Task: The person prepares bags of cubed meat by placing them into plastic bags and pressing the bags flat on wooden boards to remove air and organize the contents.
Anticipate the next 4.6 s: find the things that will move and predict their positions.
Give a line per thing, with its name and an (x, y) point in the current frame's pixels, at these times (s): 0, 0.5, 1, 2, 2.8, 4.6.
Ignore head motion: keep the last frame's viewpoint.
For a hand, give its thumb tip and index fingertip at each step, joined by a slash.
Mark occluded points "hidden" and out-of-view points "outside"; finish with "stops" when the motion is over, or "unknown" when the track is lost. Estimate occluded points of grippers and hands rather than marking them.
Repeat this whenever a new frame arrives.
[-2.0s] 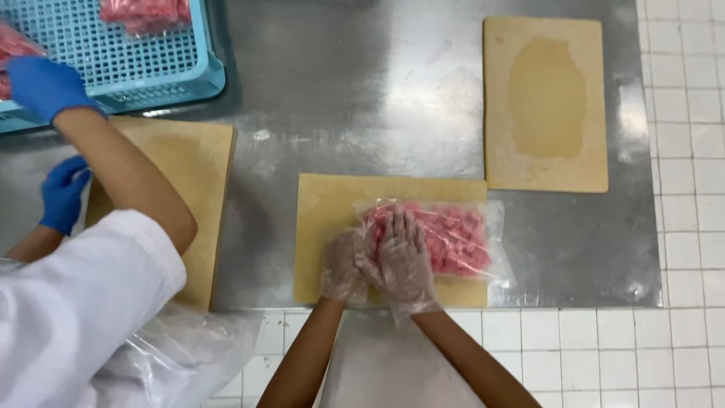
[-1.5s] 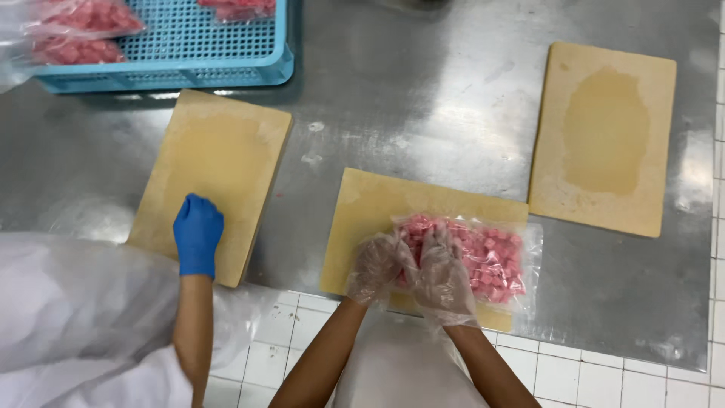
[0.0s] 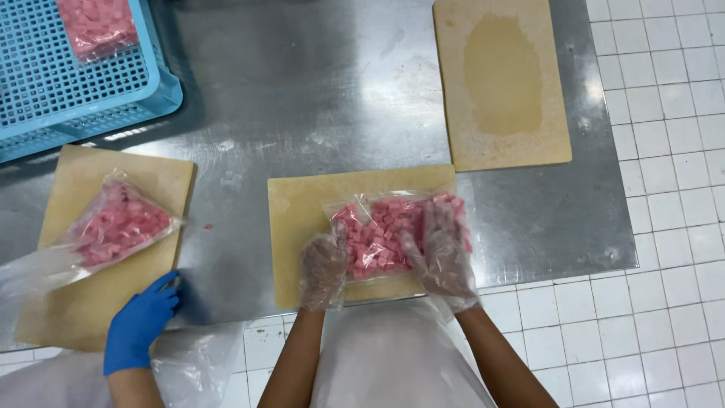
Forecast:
clear plastic bag of pink meat cubes: (400, 233) (402, 235) (388, 232) stops
left hand: (342, 230)/(323, 247) (343, 240)/(332, 244) (328, 236)/(321, 254) (329, 231)/(314, 250) (328, 233)/(316, 246) (97, 204)/(130, 174)
right hand: (397, 244)/(420, 206) (400, 246)/(428, 213) (366, 261)/(390, 216) (346, 284)/(371, 230) (353, 286)/(374, 233) (391, 225)/(422, 196)

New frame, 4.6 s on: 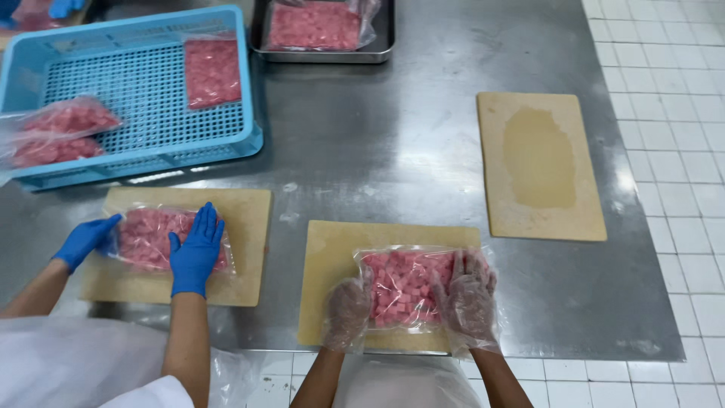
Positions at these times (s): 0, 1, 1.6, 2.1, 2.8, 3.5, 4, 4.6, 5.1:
left hand: (173, 225)/(205, 203) (342, 262)/(328, 267) (366, 280)/(353, 300) (367, 280)/(356, 299) (365, 282)/(349, 290) (360, 289)/(345, 295) (363, 286)/(350, 296) (362, 287)/(349, 297) (369, 277)/(354, 288)
right hand: (430, 275)/(460, 252) (447, 271)/(473, 245) (450, 318)/(474, 284) (439, 294)/(468, 264) (445, 309)/(480, 281) (448, 317)/(481, 291) (448, 306)/(475, 282) (441, 295)/(475, 271) (429, 319)/(457, 287)

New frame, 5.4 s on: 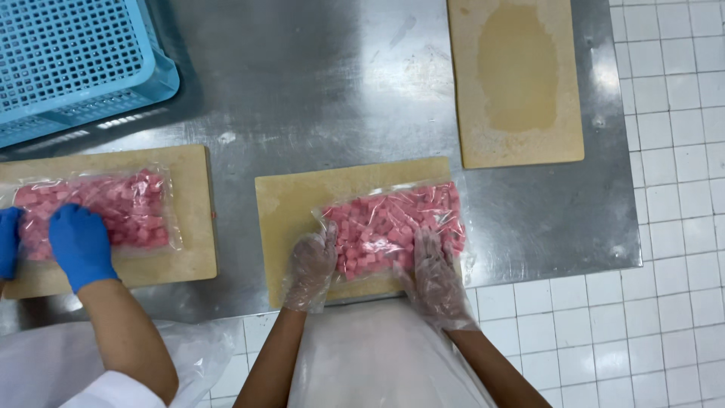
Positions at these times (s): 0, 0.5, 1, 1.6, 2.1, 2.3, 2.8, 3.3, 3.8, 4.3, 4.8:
right hand: (399, 270)/(422, 226) (396, 286)/(406, 239) (362, 285)/(379, 241) (349, 289)/(352, 237) (349, 291)/(356, 244) (351, 296)/(356, 254) (383, 260)/(362, 242) (380, 279)/(368, 265) (367, 286)/(360, 263) (361, 283)/(376, 231) (341, 285)/(346, 225)

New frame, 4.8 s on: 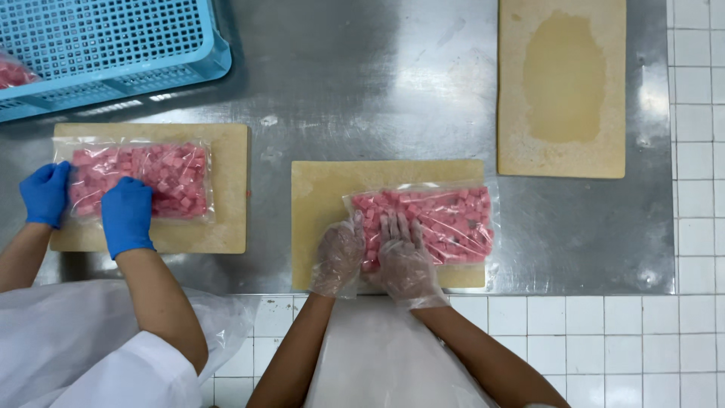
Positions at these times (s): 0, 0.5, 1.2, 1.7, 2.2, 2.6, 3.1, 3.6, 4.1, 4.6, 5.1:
left hand: (360, 219)/(344, 240) (358, 227)/(346, 237) (356, 220)/(342, 232) (355, 223)/(353, 237) (354, 223)/(351, 235) (359, 227)/(351, 230) (359, 237)/(352, 232) stops
right hand: (366, 276)/(378, 218) (378, 251)/(403, 196) (358, 266)/(370, 227) (364, 289)/(375, 242) (364, 287)/(372, 242) (381, 274)/(366, 242) (381, 283)/(368, 245) (372, 287)/(369, 245) (384, 284)/(366, 259) (374, 275)/(366, 243) (391, 263)/(375, 253)

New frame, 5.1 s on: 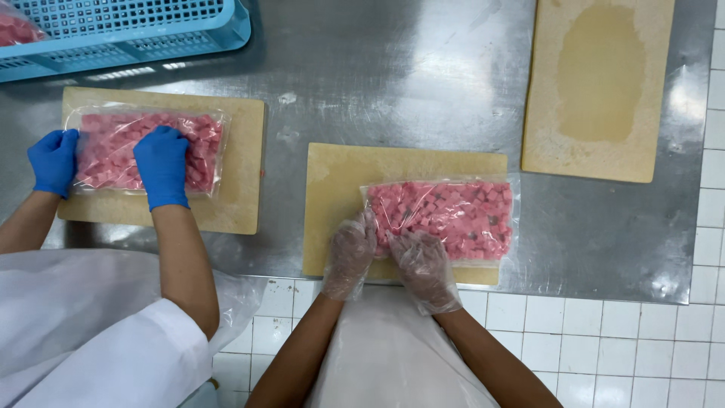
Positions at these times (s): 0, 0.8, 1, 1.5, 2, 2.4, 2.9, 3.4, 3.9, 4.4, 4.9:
left hand: (369, 223)/(361, 215) (376, 213)/(359, 220) (374, 214)/(349, 221) (375, 219)/(365, 217) (374, 219)/(365, 212) (373, 218)/(365, 218) (368, 223)/(362, 232) (373, 228)/(363, 224) (371, 225)/(361, 221) (377, 227)/(371, 219) (370, 223)/(369, 222)
right hand: (404, 253)/(388, 241) (396, 265)/(381, 243) (398, 253)/(380, 241) (392, 263)/(383, 238) (391, 260)/(395, 234) (383, 272)/(386, 232) (386, 275)/(380, 231) (378, 248)/(380, 243) (384, 237)/(383, 234) (376, 231)/(374, 239) (390, 226)/(392, 227)

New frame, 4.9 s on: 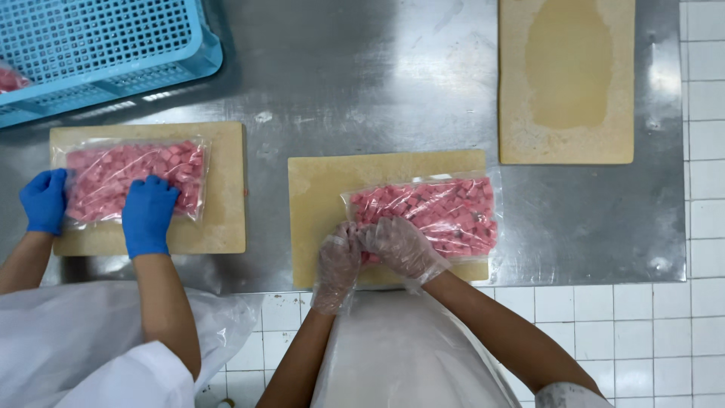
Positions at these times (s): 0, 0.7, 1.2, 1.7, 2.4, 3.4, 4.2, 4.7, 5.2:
left hand: (353, 231)/(353, 230) (352, 227)/(350, 230) (357, 227)/(348, 220) (351, 211)/(343, 213) (351, 196)/(344, 201) stops
right hand: (373, 232)/(376, 233) (379, 280)/(366, 249) (388, 281)/(365, 253) (360, 253)/(372, 209) (370, 224)/(364, 195) (363, 201)/(361, 195) (355, 224)/(369, 204) (370, 232)/(363, 195) (376, 217)/(390, 184)

